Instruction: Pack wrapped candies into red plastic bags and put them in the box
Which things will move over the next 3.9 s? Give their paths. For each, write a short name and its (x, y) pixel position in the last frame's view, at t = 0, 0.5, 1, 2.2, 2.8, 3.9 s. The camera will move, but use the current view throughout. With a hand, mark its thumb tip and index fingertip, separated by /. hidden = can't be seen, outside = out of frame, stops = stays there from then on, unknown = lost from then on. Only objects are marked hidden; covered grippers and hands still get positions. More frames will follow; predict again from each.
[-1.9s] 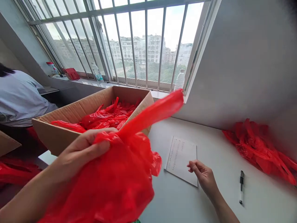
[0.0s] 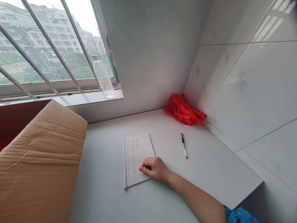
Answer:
red plastic bag: (183, 110) (183, 110) (183, 110) hidden (140, 160) (140, 159)
right hand: (141, 169)/(143, 173) (143, 168)/(143, 171) (167, 119)/(172, 109) unknown

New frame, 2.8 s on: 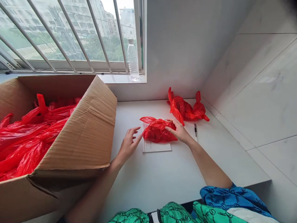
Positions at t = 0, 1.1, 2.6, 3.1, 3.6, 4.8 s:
red plastic bag: (158, 131) (155, 132) (152, 134) (160, 128) (154, 130) (153, 133)
left hand: (142, 134)/(141, 128) (157, 138)/(155, 126) (144, 126)/(149, 127) (154, 134)/(158, 131) (150, 133)/(151, 134) (155, 139)/(153, 126)
right hand: (167, 128)/(166, 121) (157, 136)/(157, 125) (163, 130)/(162, 125) (168, 125)/(167, 123) (165, 128)/(164, 128) (154, 136)/(156, 125)

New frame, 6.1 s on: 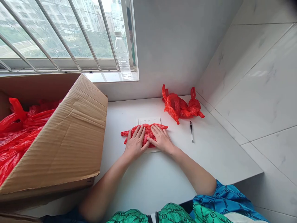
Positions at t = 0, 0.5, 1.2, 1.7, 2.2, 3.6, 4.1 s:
red plastic bag: (147, 135) (150, 136) (147, 137) (146, 137) (149, 137) (147, 142) (146, 141)
left hand: (148, 141)/(146, 128) (146, 138)/(145, 128) (147, 138)/(148, 129) (148, 138)/(148, 129) (140, 133)/(141, 127) (140, 131)/(141, 140) (140, 132)/(140, 141)
right hand: (147, 138)/(150, 127) (157, 131)/(155, 125) (148, 138)/(147, 129) (149, 138)/(148, 129) (159, 131)/(162, 136) (153, 137)/(149, 135) (153, 139)/(149, 135)

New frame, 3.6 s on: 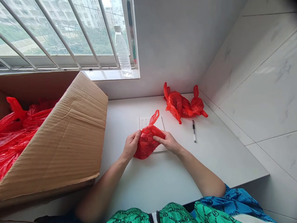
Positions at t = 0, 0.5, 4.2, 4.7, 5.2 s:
red plastic bag: (173, 103) (173, 103) (174, 101) (156, 112) (154, 137)
left hand: (141, 131)/(142, 140) (141, 132)/(141, 141) (131, 189)/(149, 190) (130, 154)/(137, 151) (149, 133)/(151, 133)
right hand: (154, 137)/(150, 135) (154, 139)/(150, 135) (169, 101)/(172, 101) (167, 110)/(161, 107) (159, 131)/(156, 131)

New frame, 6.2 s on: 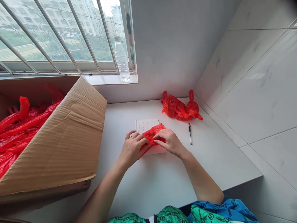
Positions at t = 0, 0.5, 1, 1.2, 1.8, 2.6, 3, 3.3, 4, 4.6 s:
red plastic bag: (152, 136) (152, 137) (150, 144) (147, 142) (153, 138) (150, 138) (151, 134) stops
small wrapped candy: hidden hidden hidden hidden hidden (152, 140) (147, 142) (147, 144) (147, 142) (146, 144)
left hand: (148, 143)/(147, 143) (140, 136)/(135, 127) (122, 149)/(125, 151) (114, 143)/(112, 136) (147, 138)/(143, 135) (140, 140)/(140, 133) (147, 145)/(147, 135) (147, 146)/(143, 132) (142, 142)/(141, 136) (142, 142)/(142, 137)
right hand: (156, 139)/(155, 139) (171, 129)/(170, 128) (158, 144)/(160, 140) (163, 149)/(163, 142) (160, 140)/(156, 125) (160, 134)/(157, 133) (148, 146)/(147, 142) (150, 139)/(148, 136) (151, 136)/(151, 139) (149, 141)/(149, 143)

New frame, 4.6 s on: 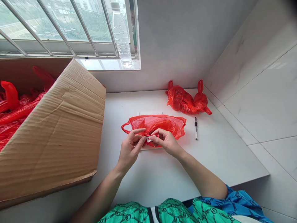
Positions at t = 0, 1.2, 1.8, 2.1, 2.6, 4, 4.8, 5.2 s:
left hand: (145, 138)/(145, 132) (149, 140)/(146, 129) (147, 141)/(144, 140) (146, 142)/(144, 134) (147, 138)/(144, 131) (145, 139)/(144, 144) (148, 141)/(145, 136) (144, 139)/(141, 140)
right hand: (153, 136)/(152, 138) (159, 133)/(154, 126) (160, 134)/(158, 129) (157, 132)/(154, 126) (159, 129)/(157, 130) (161, 131)/(161, 135) (161, 132)/(161, 135) (156, 131)/(155, 129)

